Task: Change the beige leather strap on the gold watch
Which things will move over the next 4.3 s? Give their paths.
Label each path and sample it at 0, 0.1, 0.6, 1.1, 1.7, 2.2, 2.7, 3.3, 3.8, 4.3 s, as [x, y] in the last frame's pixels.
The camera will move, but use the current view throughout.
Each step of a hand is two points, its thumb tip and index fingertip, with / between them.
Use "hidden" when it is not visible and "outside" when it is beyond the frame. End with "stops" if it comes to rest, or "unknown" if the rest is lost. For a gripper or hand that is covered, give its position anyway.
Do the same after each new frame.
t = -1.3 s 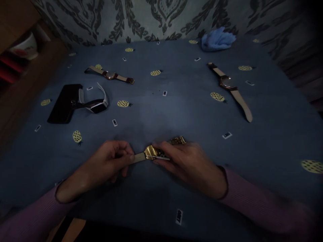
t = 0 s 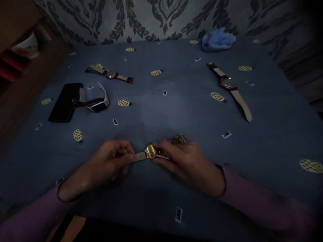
left hand: [138, 155]/[133, 161] [138, 155]/[133, 160] [138, 155]/[134, 161] [140, 155]/[134, 162] [140, 156]/[132, 163] [137, 162]/[136, 167] unknown
right hand: [153, 156]/[153, 149] [153, 156]/[153, 149] [153, 156]/[153, 150] [152, 156]/[152, 150] [145, 157]/[155, 153] [147, 156]/[155, 152] [153, 158]/[154, 150] stops

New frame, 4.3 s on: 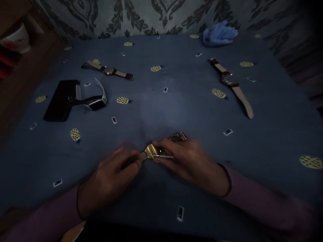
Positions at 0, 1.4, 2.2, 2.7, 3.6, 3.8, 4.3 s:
thin metal spring bar tool: [165, 157] [165, 157] [164, 156] [165, 156] [160, 154] [158, 152] hidden
left hand: [135, 166]/[140, 167] [136, 163]/[145, 162] [140, 158]/[141, 168] [140, 160]/[144, 164] [140, 158]/[144, 165] stops
right hand: [153, 155]/[152, 148] [153, 156]/[151, 154] [154, 154]/[152, 155] [154, 154]/[151, 152] [155, 152]/[155, 147] [155, 151]/[157, 149] [160, 144]/[160, 151]

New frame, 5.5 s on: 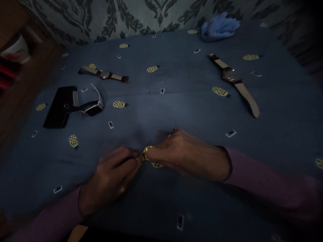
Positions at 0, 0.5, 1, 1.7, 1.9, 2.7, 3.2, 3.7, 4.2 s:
right hand: [159, 152]/[161, 164] [157, 152]/[160, 165] [155, 152]/[158, 162] [160, 154]/[156, 164] [160, 154]/[157, 164] [153, 155]/[158, 165] [153, 155]/[157, 166] [150, 154]/[157, 166] [148, 156]/[152, 165]

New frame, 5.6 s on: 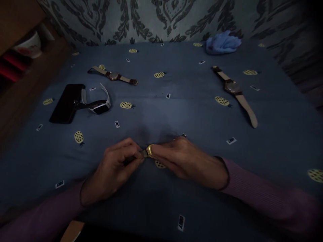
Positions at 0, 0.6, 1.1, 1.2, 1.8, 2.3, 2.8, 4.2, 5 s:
right hand: [153, 155]/[157, 165] [154, 154]/[162, 166] [155, 152]/[159, 162] [155, 151]/[160, 161] [156, 149]/[161, 158] [168, 140]/[157, 144] [154, 155]/[154, 143] [154, 154]/[153, 150] [154, 153]/[152, 149]

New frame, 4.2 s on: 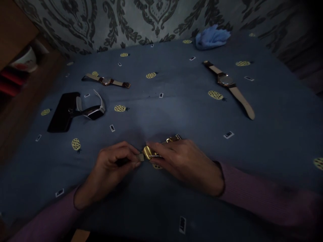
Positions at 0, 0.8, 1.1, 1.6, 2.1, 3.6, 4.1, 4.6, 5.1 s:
gold watch with metal bracelet: [149, 152] [149, 152] [149, 152] [149, 151] [149, 152] [150, 151] [147, 152] [152, 152] [154, 147]
beige leather strap piece: [140, 157] [140, 158] [140, 157] [140, 156] [140, 156] [138, 156] [132, 157] [131, 150] [134, 144]
thin metal spring bar tool: [156, 156] [156, 157] [156, 157] [156, 157] [156, 157] [157, 157] [158, 140] [163, 142] [169, 145]
left hand: [139, 160]/[138, 167] [140, 162]/[139, 166] [140, 160]/[139, 165] [138, 159]/[139, 165] [138, 160]/[137, 166] [135, 160]/[135, 167] [135, 161]/[135, 158] [136, 156]/[138, 152] [139, 150]/[141, 147]
right hand: [150, 155]/[150, 151] [150, 154]/[149, 151] [150, 155]/[148, 149] [149, 154]/[146, 146] [149, 155]/[147, 148] [150, 155]/[147, 148] [154, 145]/[151, 154] [154, 153]/[157, 152] [149, 147]/[156, 151]

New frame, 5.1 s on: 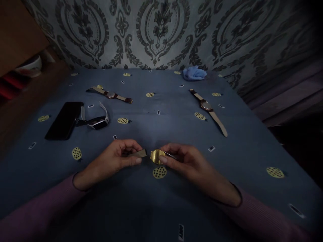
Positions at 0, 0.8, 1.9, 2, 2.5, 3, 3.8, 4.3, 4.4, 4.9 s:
gold watch with metal bracelet: [158, 157] [155, 156] [154, 156] [154, 156] [154, 157] [153, 158] [154, 160] stops
thin metal spring bar tool: [171, 155] [166, 154] [165, 154] [165, 154] [164, 155] [164, 156] stops
left hand: [144, 160]/[145, 157] [144, 154]/[144, 161] [144, 155]/[144, 162] [144, 155]/[144, 163] [144, 156]/[144, 163] [144, 157]/[144, 163] [144, 160]/[145, 166] [145, 159]/[148, 164] [144, 159]/[149, 163] [144, 160]/[151, 162]
right hand: [156, 156]/[159, 160] [154, 154]/[153, 162] [151, 156]/[152, 160] [152, 157]/[152, 161] [151, 157]/[152, 161] [151, 156]/[152, 163] [150, 159]/[152, 165] stops

